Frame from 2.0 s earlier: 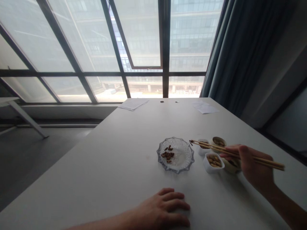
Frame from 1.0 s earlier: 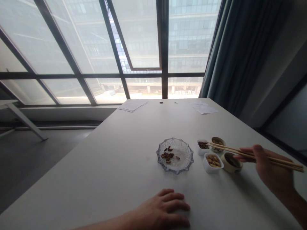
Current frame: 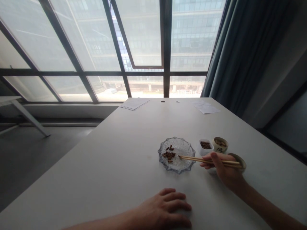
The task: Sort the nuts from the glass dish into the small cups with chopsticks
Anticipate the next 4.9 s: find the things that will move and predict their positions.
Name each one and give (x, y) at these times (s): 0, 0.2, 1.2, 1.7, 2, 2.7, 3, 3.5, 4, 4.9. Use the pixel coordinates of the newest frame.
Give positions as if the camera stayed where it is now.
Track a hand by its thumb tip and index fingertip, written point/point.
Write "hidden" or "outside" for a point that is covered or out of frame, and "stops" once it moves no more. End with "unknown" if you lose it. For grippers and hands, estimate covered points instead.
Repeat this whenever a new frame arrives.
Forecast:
pair of wooden chopsticks: (211, 162) (216, 161) (232, 152) (195, 147) (194, 150) (249, 153) (255, 160) (228, 156) (190, 149) (197, 152)
small brown nut: (171, 146) (171, 146) (171, 146) (171, 146) (169, 147) (199, 134) hidden hidden hidden hidden
right hand: (209, 153)/(203, 159) (215, 152)/(207, 158) (230, 144)/(222, 149) (194, 140)/(191, 147) (192, 142)/(189, 149) (242, 142)/(235, 146) (247, 148)/(241, 152) (224, 147)/(218, 152) (186, 143)/(184, 150) (195, 143)/(191, 150)

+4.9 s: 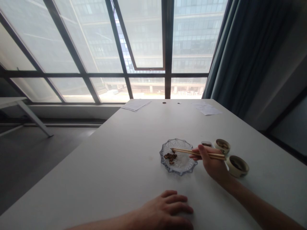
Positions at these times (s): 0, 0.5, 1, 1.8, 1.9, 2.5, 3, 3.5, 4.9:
pair of wooden chopsticks: (199, 154) (258, 156) (238, 158) (206, 164) (214, 161) (266, 161) (229, 161) (194, 159) (266, 158)
small brown nut: (172, 149) (207, 139) hidden hidden hidden hidden hidden hidden hidden
small brown nut: (171, 163) (171, 163) (171, 163) (171, 161) (176, 156) (211, 144) hidden hidden hidden
right hand: (197, 144)/(192, 152) (250, 144)/(244, 149) (232, 151)/(224, 154) (204, 154)/(198, 161) (213, 152)/(206, 157) (264, 150)/(255, 154) (228, 153)/(220, 157) (190, 152)/(187, 160) (258, 147)/(250, 151)

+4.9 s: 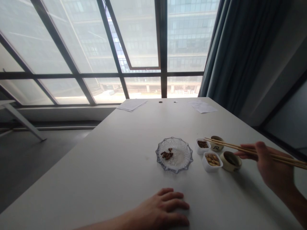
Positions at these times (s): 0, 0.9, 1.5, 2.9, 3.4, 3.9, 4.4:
pair of wooden chopsticks: (257, 152) (190, 151) (252, 145) (197, 150) (253, 151) (249, 150) (196, 148)
small brown nut: hidden (162, 154) (201, 136) hidden hidden hidden hidden
small brown nut: hidden hidden hidden (169, 149) (203, 139) hidden hidden
right hand: (249, 142)/(242, 146) (190, 139)/(188, 150) (252, 134)/(241, 142) (196, 141)/(193, 148) (252, 139)/(244, 146) (245, 140)/(238, 145) (194, 143)/(191, 149)

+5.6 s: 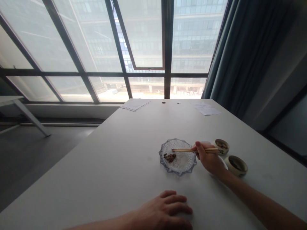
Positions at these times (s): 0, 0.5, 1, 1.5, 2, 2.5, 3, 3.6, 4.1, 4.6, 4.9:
pair of wooden chopsticks: (196, 150) (230, 148) (255, 154) (205, 156) (203, 156) (254, 150) (247, 150) (202, 158) (214, 156) (255, 155) (248, 152)
small brown nut: (173, 150) (188, 140) hidden hidden hidden hidden hidden hidden hidden hidden hidden
small brown nut: hidden hidden hidden hidden (175, 155) (205, 139) hidden hidden hidden hidden hidden
small brown nut: hidden hidden hidden hidden hidden hidden hidden (175, 157) (179, 153) (205, 146) hidden
right hand: (195, 141)/(193, 152) (228, 138)/(220, 147) (252, 144)/(242, 150) (204, 149)/(199, 155) (204, 146)/(200, 156) (253, 139)/(241, 146) (243, 142)/(234, 146) (202, 148)/(198, 156) (216, 144)/(208, 154) (253, 145)/(246, 151) (245, 143)/(236, 148)

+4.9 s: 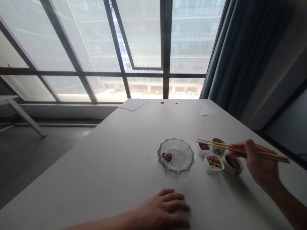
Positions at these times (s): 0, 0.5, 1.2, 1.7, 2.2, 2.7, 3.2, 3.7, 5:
pair of wooden chopsticks: (243, 150) (198, 157) (213, 153) (245, 151) (207, 160) (202, 161) (253, 152) (255, 155) (187, 153)
small brown nut: hidden (170, 157) (178, 150) (201, 144) hidden hidden hidden hidden hidden
small brown nut: hidden hidden (171, 162) (171, 162) (171, 162) (172, 162) (204, 139) hidden hidden
left hand: outside/(188, 228) outside/(188, 227) outside/(188, 228) (181, 229)/(189, 228) outside/(189, 229) outside/(188, 228) outside/(189, 228) outside/(190, 229) outside/(189, 229)
right hand: (240, 141)/(232, 147) (194, 151)/(192, 160) (214, 142)/(208, 150) (244, 141)/(237, 148) (202, 154)/(200, 161) (201, 152)/(197, 158) (249, 142)/(243, 147) (252, 145)/(245, 150) (185, 147)/(183, 158)

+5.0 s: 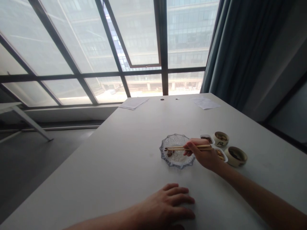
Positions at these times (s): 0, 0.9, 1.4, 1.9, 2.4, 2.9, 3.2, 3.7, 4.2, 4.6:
pair of wooden chopsticks: (189, 148) (189, 148) (212, 134) (231, 129) (208, 139) (196, 144) (197, 143) (238, 127) (227, 128) (194, 147)
small brown nut: (166, 149) (166, 150) (179, 135) (205, 138) hidden hidden hidden hidden hidden hidden
small brown nut: hidden hidden (174, 150) (174, 150) (174, 150) (174, 151) (175, 152) (206, 136) hidden hidden
right hand: (186, 142)/(185, 153) (187, 140)/(186, 150) (206, 125)/(203, 133) (221, 118)/(223, 127) (200, 134)/(200, 142) (190, 140)/(191, 147) (191, 136)/(192, 143) (226, 116)/(227, 125) (218, 121)/(216, 129) (188, 142)/(189, 150)

